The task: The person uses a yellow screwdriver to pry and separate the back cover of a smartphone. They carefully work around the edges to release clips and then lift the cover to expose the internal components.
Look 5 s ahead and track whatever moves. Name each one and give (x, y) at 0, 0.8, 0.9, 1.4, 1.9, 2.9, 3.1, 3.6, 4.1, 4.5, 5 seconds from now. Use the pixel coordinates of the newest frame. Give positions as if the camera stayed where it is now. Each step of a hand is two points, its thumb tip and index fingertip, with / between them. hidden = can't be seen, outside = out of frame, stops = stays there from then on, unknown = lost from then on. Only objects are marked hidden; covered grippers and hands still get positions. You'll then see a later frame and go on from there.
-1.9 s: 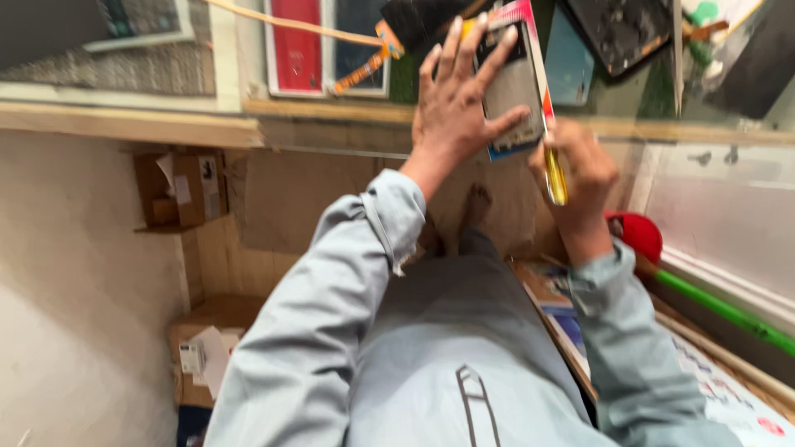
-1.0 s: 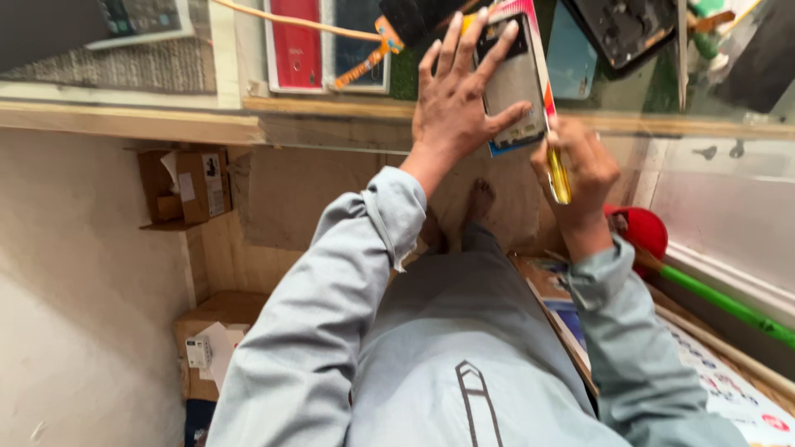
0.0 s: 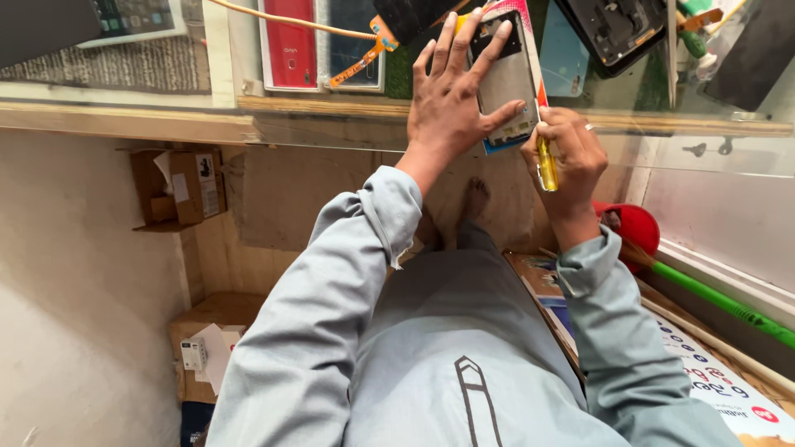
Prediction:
yellow-handled screwdriver: (544, 149) (547, 154) (540, 140) (548, 153) (543, 152) (550, 146) (548, 146) (537, 136) (537, 131) (538, 133) (536, 121)
right hand: (537, 135)/(546, 132) (537, 132)/(546, 129) (530, 127)/(543, 121) (538, 132)/(548, 133) (534, 129)/(545, 127) (540, 121)/(548, 122) (537, 121)/(546, 123) (531, 116)/(539, 116) (531, 112)/(540, 115) (525, 115)/(538, 115) (530, 105)/(538, 110)

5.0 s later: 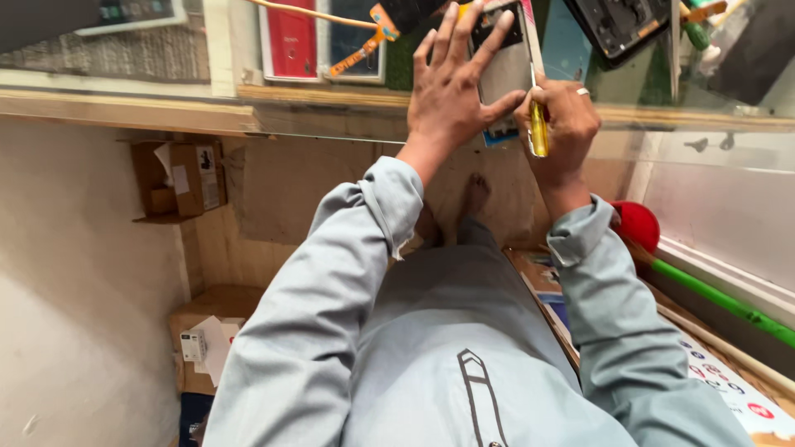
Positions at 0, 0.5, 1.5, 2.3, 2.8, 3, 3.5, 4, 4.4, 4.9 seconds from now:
yellow-handled screwdriver: (537, 114) (538, 118) (533, 89) (533, 94) (538, 88) (538, 89) (534, 85) (535, 85) (532, 77) (528, 73)
right hand: (531, 98)/(539, 102) (531, 96)/(539, 98) (522, 78)/(536, 73) (522, 79)/(532, 75) (527, 73)/(537, 71) (525, 76)/(537, 67) (524, 69)/(533, 64) (522, 67)/(534, 63) (524, 56)/(533, 53) (519, 57)/(529, 54)

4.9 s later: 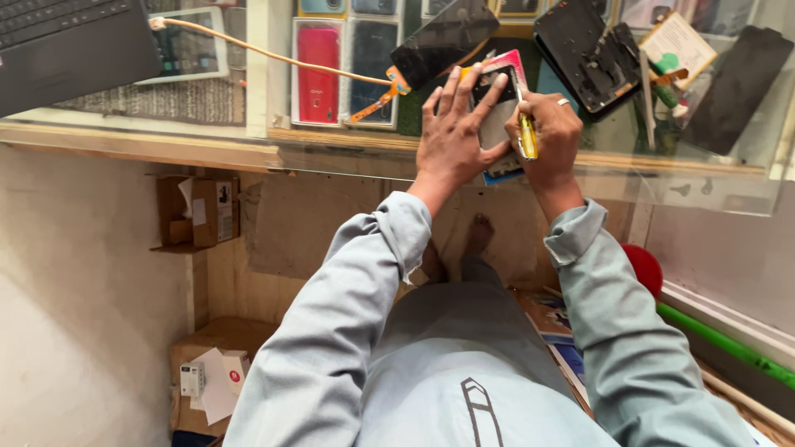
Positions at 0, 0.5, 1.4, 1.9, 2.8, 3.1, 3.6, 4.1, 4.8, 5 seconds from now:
yellow-handled screwdriver: (524, 124) (528, 122) (530, 120) (528, 122) (570, 106) (548, 125) (582, 113) (610, 94) (596, 116) (601, 96)
opened smartphone body, silver and black: (497, 120) (497, 119) (496, 122) (488, 125) (515, 154) (496, 155) (532, 162) (558, 155) (542, 160) (544, 165)
left hand: (512, 139)/(504, 75) (515, 139)/(503, 73) (513, 145)/(503, 76) (507, 150)/(484, 74) (511, 110)/(526, 88) (495, 102)/(504, 67) (534, 113)/(546, 66) (559, 113)/(573, 56) (544, 124)/(561, 60) (548, 128)/(566, 72)
right hand: (515, 110)/(524, 108) (519, 106)/(527, 104) (518, 101)/(525, 98) (518, 118)/(524, 113) (542, 113)/(537, 135) (527, 131)/(523, 144) (555, 119)/(545, 126) (578, 97)/(573, 123) (569, 121)/(563, 129) (568, 89)/(560, 123)

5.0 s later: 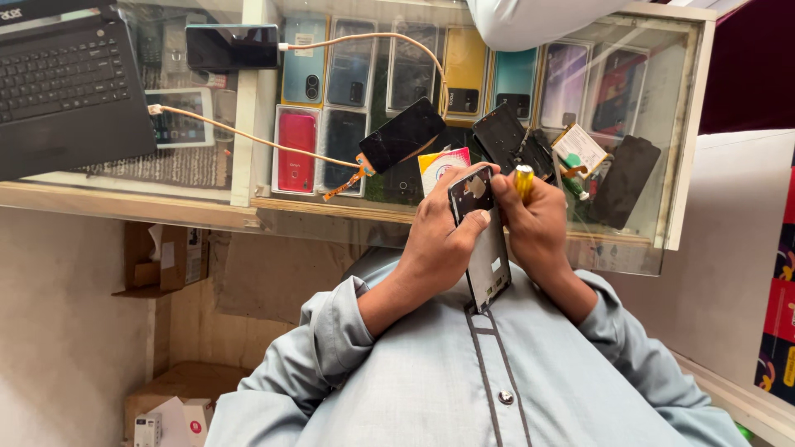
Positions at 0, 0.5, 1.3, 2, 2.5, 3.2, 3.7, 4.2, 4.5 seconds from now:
yellow-handled screwdriver: (523, 184) (520, 177) (524, 233) (525, 243) (530, 247) (539, 251) (535, 242) (532, 242) (525, 238)
left hand: (480, 214)/(491, 173) (479, 209)/(485, 177) (463, 210)/(482, 168) (467, 218)/(485, 172) stops
right hand: (498, 178)/(495, 201) (496, 169)/(490, 197) (503, 214)/(509, 200) (501, 214)/(512, 209) (506, 218)/(515, 217) (520, 222)/(525, 225) (513, 217)/(518, 220) (508, 215)/(515, 217) (503, 211)/(509, 212)

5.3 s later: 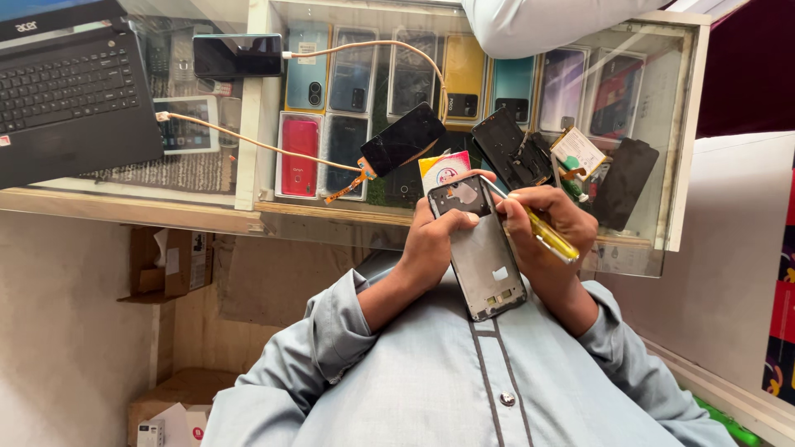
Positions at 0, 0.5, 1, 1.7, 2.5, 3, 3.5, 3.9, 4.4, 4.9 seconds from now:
yellow-handled screwdriver: (534, 223) (543, 214) (577, 222) (575, 230) (572, 223) (569, 224) (568, 226) (553, 225) (574, 237) (574, 239)
opened smartphone body, silver and black: (477, 247) (475, 257) (474, 267) (472, 280) (471, 276) (471, 276) (467, 277) (470, 277) (470, 284) (472, 285)
left hand: (469, 220)/(490, 182) (467, 224)/(483, 195) (468, 235)/(510, 194) (470, 250)/(508, 207) (468, 246)/(505, 206) (467, 248)/(507, 209) (463, 248)/(503, 209) (466, 245)/(502, 207) (467, 257)/(510, 216) (469, 256)/(507, 214)
right hand: (512, 201)/(515, 202) (516, 199)/(518, 193) (553, 209)/(556, 202) (538, 225)/(545, 215) (534, 214)/(542, 212) (532, 216)/(539, 214) (529, 216)/(539, 217) (516, 221)/(526, 214) (539, 227)/(549, 228) (538, 232)/(545, 227)

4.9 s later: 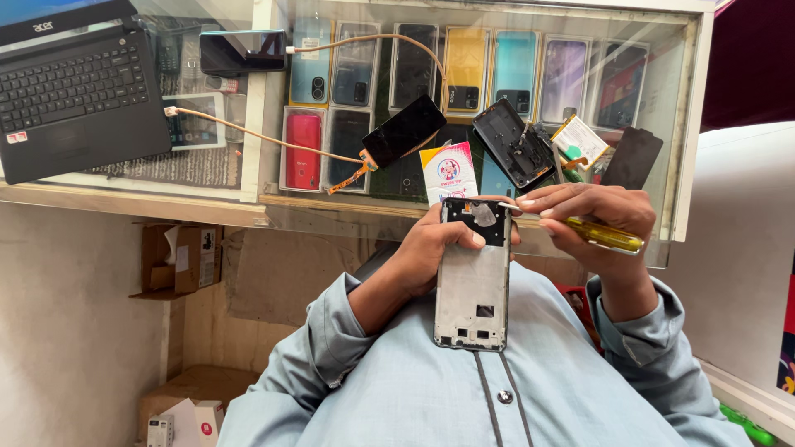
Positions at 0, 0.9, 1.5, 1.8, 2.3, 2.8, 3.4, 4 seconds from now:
yellow-handled screwdriver: (575, 226) (566, 217) (598, 185) (539, 176) (516, 181) (506, 190) (506, 198) (612, 194)
opened smartphone body, silver and black: (473, 274) (475, 267) (484, 260) (484, 263) (474, 271) (475, 280) (475, 283) (465, 281)
left hand: (470, 245)/(508, 204) (474, 237)/(509, 203) (483, 231)/(532, 196) (485, 232)/(522, 216) (472, 238)/(506, 220) (473, 248)/(508, 226) (474, 249)/(501, 231) (466, 247)/(521, 220)
right hand: (538, 220)/(546, 215) (529, 211)/(537, 206) (554, 172)/(537, 166) (515, 193)/(515, 191) (496, 195)/(510, 203) (487, 203)/(511, 204) (487, 213)/(501, 206) (631, 156)/(599, 191)

